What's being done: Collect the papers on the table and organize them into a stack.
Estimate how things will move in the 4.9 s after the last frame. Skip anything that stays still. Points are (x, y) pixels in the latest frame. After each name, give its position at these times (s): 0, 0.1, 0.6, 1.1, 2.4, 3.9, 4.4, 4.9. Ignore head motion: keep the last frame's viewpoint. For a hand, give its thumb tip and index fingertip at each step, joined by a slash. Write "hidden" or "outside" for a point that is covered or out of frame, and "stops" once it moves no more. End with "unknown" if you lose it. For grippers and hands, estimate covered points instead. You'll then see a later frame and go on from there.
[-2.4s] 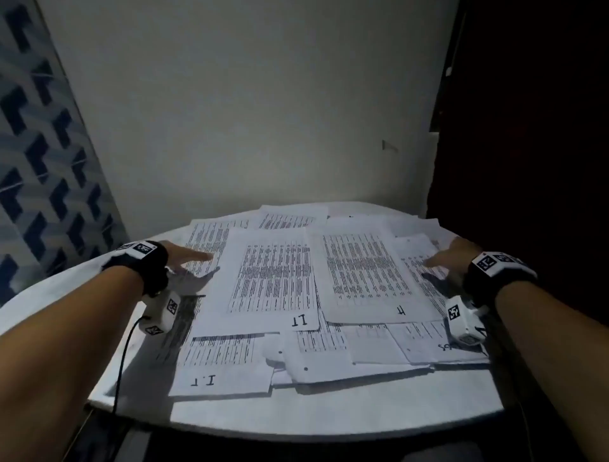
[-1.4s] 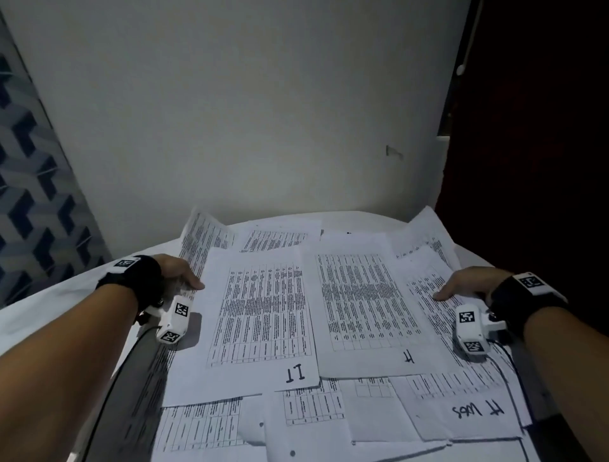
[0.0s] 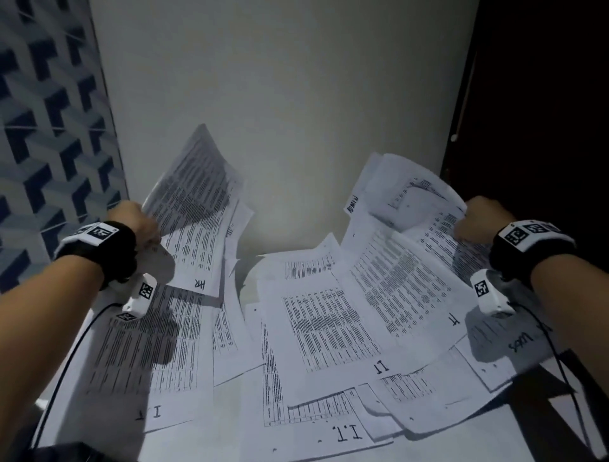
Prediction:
stack of printed papers marked IT Logs: (447, 252) (449, 246) (445, 180) (420, 127) (294, 358) (294, 346) (285, 345) (277, 342)
bunch of printed papers marked HR and I.T: (186, 262) (186, 260) (181, 220) (175, 147) hidden hidden hidden hidden
bunch of printed papers marked Tasklist: (395, 281) (397, 279) (382, 292) stops
left hand: (151, 233)/(147, 232) (152, 229)/(147, 228) (146, 189)/(144, 189) (157, 148)/(141, 149) (237, 298)/(232, 303) (197, 319)/(193, 312) (224, 302)/(221, 309) (201, 333)/(208, 328)
right hand: (461, 229)/(460, 227) (458, 221)/(459, 218) (484, 146)/(481, 149) (456, 100)/(464, 95) (334, 315)/(336, 311) (331, 317)/(337, 303) (327, 320)/(321, 319) (315, 321)/(327, 303)

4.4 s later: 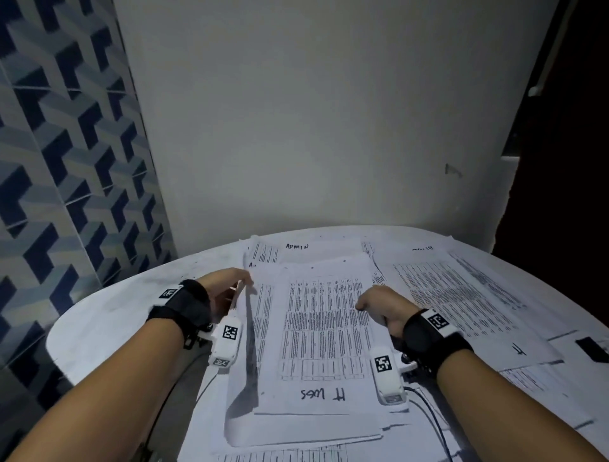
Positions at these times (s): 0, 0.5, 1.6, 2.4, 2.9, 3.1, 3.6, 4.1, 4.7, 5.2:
stack of printed papers marked IT Logs: (319, 333) (310, 328) (299, 315) (284, 333) (288, 233) (295, 197) (280, 177) (284, 200) (281, 222) (271, 228)
left hand: (253, 285)/(250, 291) (230, 315)/(237, 310) (238, 307)/(238, 300) (225, 306)/(209, 307) (212, 230)/(222, 210) (230, 211)/(233, 178) (233, 196)/(208, 162) (238, 199)/(203, 155) (238, 199)/(186, 153) (224, 207)/(205, 174)
right hand: (366, 309)/(359, 308) (352, 309)/(365, 289) (341, 294)/(344, 293) (321, 331)/(327, 312) (328, 230)/(333, 222) (335, 194)/(347, 195) (323, 193)/(331, 180) (338, 208)/(341, 191) (337, 199)/(348, 163) (318, 190)/(326, 155)

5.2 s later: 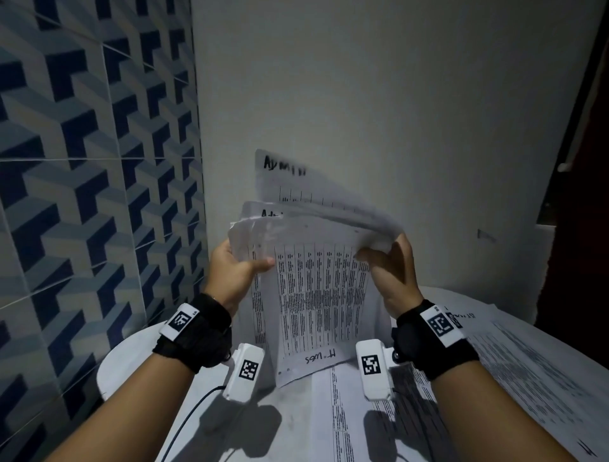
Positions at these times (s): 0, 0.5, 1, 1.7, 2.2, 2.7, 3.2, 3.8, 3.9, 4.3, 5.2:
stack of printed papers marked IT Logs: (314, 286) (314, 289) (323, 299) (328, 296) (323, 297) (321, 303) (313, 300) (317, 301) (320, 302) (311, 305) (309, 300)
left hand: (274, 263)/(262, 234) (257, 240)/(255, 218) (274, 304)/(282, 277) (289, 280)/(276, 256) (286, 284)/(275, 261) (287, 283)/(280, 258) (285, 277)/(274, 255) (284, 272)/(276, 249) (285, 274)/(277, 252) (271, 280)/(268, 257) (253, 307)/(242, 311)
right hand: (358, 254)/(367, 224) (355, 264)/(351, 252) (369, 292)/(359, 286) (369, 283)/(375, 286) (374, 224)/(435, 160) (316, 241)/(326, 222) (406, 368)/(447, 295) (383, 312)/(409, 256) (362, 322)/(412, 257) (351, 270)/(358, 244) (392, 310)/(345, 317)

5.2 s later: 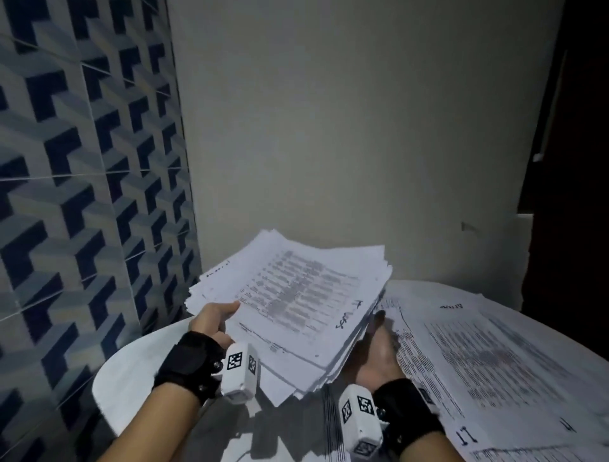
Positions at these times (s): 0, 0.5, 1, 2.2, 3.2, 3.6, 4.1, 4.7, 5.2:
stack of printed papers marked IT Logs: (295, 300) (299, 330) (310, 288) (328, 323) (335, 322) (337, 310) (337, 323) (338, 332) (339, 332)
left hand: (241, 310)/(230, 315) (221, 325)/(236, 330) (249, 308)/(243, 291) (259, 309)/(253, 287) (262, 299)/(252, 282) (262, 296)/(262, 281) (269, 322)/(271, 304) (263, 315)/(258, 292) (269, 305)/(261, 259)
right hand: (376, 306)/(331, 315) (344, 347)/(345, 325) (369, 289)/(367, 278) (405, 317)/(403, 302) (407, 303)/(404, 283) (397, 293)/(396, 281) (406, 325)/(398, 306) (410, 325)/(406, 311) (407, 324)/(404, 310)

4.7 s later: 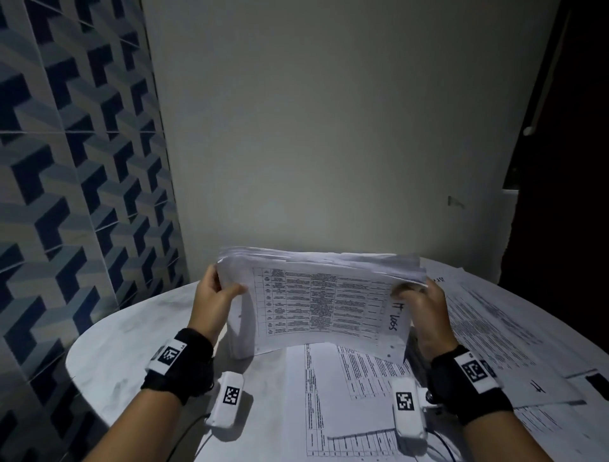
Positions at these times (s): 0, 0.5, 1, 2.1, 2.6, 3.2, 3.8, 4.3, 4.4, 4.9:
stack of printed papers marked IT Logs: (322, 303) (323, 303) (322, 303) (320, 305) (319, 302) (319, 300) (297, 275) (257, 300) (253, 284) (234, 278)
left hand: (245, 287)/(239, 264) (251, 276)/(241, 228) (252, 294)/(252, 278) (251, 296)/(248, 277) (235, 292)/(245, 278) (250, 302)/(250, 276) (244, 239)/(252, 223) (219, 241)/(164, 195) (213, 262)/(203, 237) (199, 285)/(196, 263)
right hand: (394, 296)/(391, 282) (391, 295)/(389, 281) (394, 297)/(389, 281) (396, 282)/(405, 244) (398, 294)/(390, 275) (389, 303)/(384, 289) (356, 268)/(393, 208) (295, 261)/(292, 259) (292, 256)/(289, 254) (276, 280)/(274, 271)

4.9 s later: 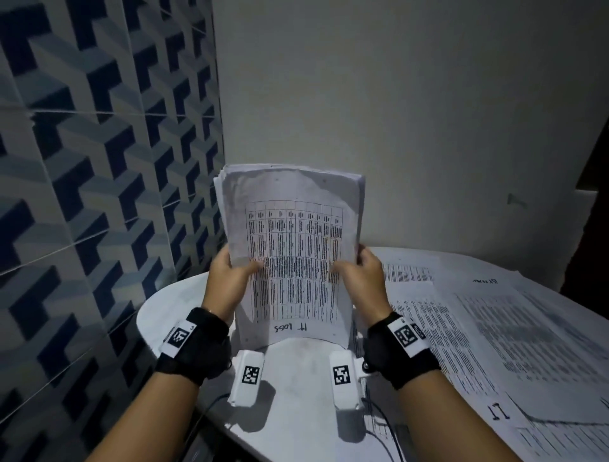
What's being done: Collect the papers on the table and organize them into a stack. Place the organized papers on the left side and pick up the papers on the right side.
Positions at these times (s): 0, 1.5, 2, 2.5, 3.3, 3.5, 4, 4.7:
stack of printed papers marked IT Logs: (292, 259) (296, 258) (324, 268) (363, 256) (358, 263) (356, 261) (352, 261) (352, 265)
bunch of printed papers marked Tasklist: (519, 338) (519, 338) (519, 338) (519, 338) (528, 328) (522, 337) (531, 317) (535, 228)
left hand: (260, 263)/(257, 242) (260, 266)/(255, 238) (289, 279)/(293, 263) (343, 278)/(341, 261) (346, 287)/(342, 268) (343, 287)/(338, 270) (344, 286)/(333, 278) (341, 286)/(333, 273)
right hand: (333, 264)/(331, 255) (334, 269)/(333, 267) (369, 275)/(369, 250) (505, 307)/(515, 301) (549, 359)/(575, 365) (549, 364)/(566, 364) (572, 347)/(588, 336) (592, 218)/(605, 215)

